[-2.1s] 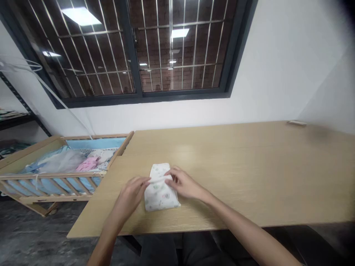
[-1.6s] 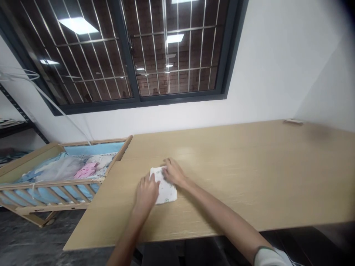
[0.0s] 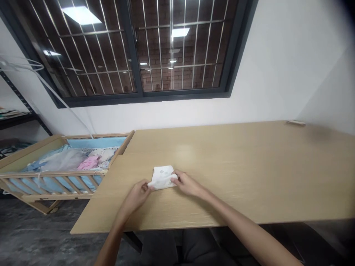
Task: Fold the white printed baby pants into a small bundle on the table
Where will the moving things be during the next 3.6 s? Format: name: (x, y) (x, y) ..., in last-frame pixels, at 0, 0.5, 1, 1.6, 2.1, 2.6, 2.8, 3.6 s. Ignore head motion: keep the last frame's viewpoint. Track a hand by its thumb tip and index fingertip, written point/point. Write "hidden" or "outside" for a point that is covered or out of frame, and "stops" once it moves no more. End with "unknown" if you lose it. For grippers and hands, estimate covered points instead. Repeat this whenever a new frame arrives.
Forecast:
white printed baby pants: (163, 177) (165, 170) (165, 165) (165, 165) (166, 165) (168, 173) (168, 175) (168, 169)
left hand: (153, 186)/(152, 187) (153, 167)/(153, 168) (167, 169)/(162, 161) (163, 172)/(161, 163) (158, 171)/(161, 166) (162, 178)/(160, 164) (160, 180)/(160, 166) (180, 195)/(174, 183)
right hand: (172, 178)/(169, 176) (172, 164)/(173, 161) (163, 175)/(158, 164) (168, 171)/(166, 161) (175, 169)/(169, 159) (169, 160)/(174, 154) (167, 164)/(170, 159) (158, 183)/(151, 179)

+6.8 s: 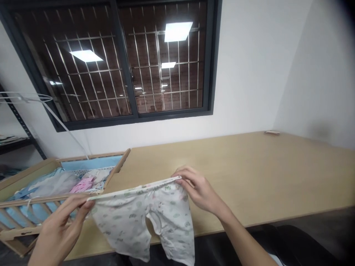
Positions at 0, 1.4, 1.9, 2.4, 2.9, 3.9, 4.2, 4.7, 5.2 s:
white printed baby pants: (150, 214) (163, 194) (160, 197) (162, 194) (153, 193) (146, 189) (146, 189) (146, 189) (150, 192)
left hand: (98, 197)/(97, 196) (153, 171)/(151, 169) (201, 219)/(193, 221) (200, 222)/(198, 214) (169, 217)/(173, 215) (154, 249)/(157, 229) (153, 249)/(157, 230) (165, 244)/(163, 226) (148, 241)/(154, 229)
right hand: (178, 179)/(171, 178) (174, 168)/(173, 167) (173, 167)/(175, 168) (174, 166)/(175, 166) (161, 160)/(163, 158) (134, 224)/(126, 213) (143, 189)/(141, 181) (150, 174)/(148, 168) (156, 225)/(155, 221)

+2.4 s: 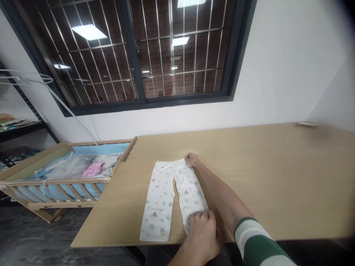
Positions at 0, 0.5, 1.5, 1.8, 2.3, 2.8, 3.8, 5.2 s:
white printed baby pants: (172, 194) (162, 196) (155, 195) (155, 195) (155, 195) (160, 197) (169, 189) (167, 189)
left hand: (218, 233)/(215, 221) (182, 224)/(186, 222) (162, 250)/(166, 230) (162, 250)/(166, 231) (175, 246)/(172, 227) (156, 243)/(162, 231) (157, 171)/(161, 172) (177, 215)/(173, 200)
right hand: (185, 159)/(186, 160) (171, 153)/(173, 150) (141, 225)/(133, 211) (151, 183)/(149, 174) (159, 167)/(156, 160) (166, 231)/(164, 224) (172, 169)/(171, 168) (160, 178)/(155, 170)

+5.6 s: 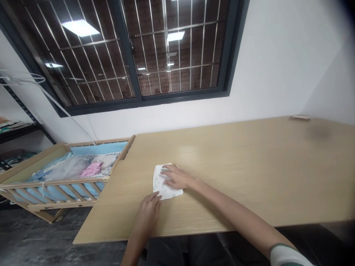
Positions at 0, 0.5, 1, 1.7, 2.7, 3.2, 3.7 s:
white printed baby pants: (165, 184) (164, 177) (165, 170) (162, 170) (167, 168) (169, 173) (165, 172)
left hand: (159, 201)/(163, 197) (153, 187)/(156, 187) (153, 165)/(155, 164) (165, 171)/(160, 163) (159, 171)/(162, 167) (165, 174)/(161, 164) (174, 181)/(174, 180)
right hand: (164, 183)/(160, 174) (177, 187)/(173, 187) (171, 161)/(170, 158) (164, 172)/(162, 163) (173, 169)/(169, 161) (173, 158)/(178, 156) (168, 164)/(162, 161)

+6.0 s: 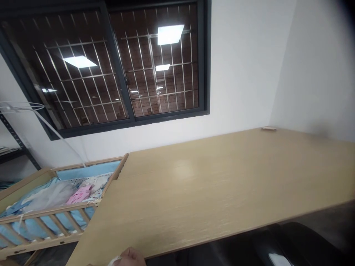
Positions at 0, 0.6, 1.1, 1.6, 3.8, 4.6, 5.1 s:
white printed baby pants: hidden (114, 253) (140, 224) (159, 209) (153, 201) (140, 197) (143, 195)

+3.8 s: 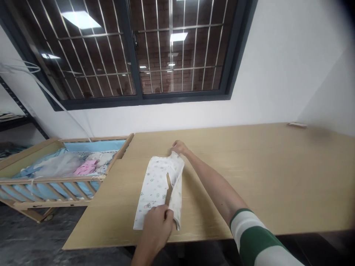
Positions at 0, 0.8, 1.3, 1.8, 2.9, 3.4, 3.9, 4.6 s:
white printed baby pants: (160, 189) (149, 192) (154, 191) (154, 191) (173, 208) (171, 186) (171, 181) (169, 181)
right hand: (172, 150)/(173, 147) (144, 170)/(143, 163) (147, 187)/(143, 177) (158, 163)/(155, 158) (192, 245)/(182, 244) (176, 168)/(173, 165) (169, 167)/(166, 162) (160, 181)/(155, 172)

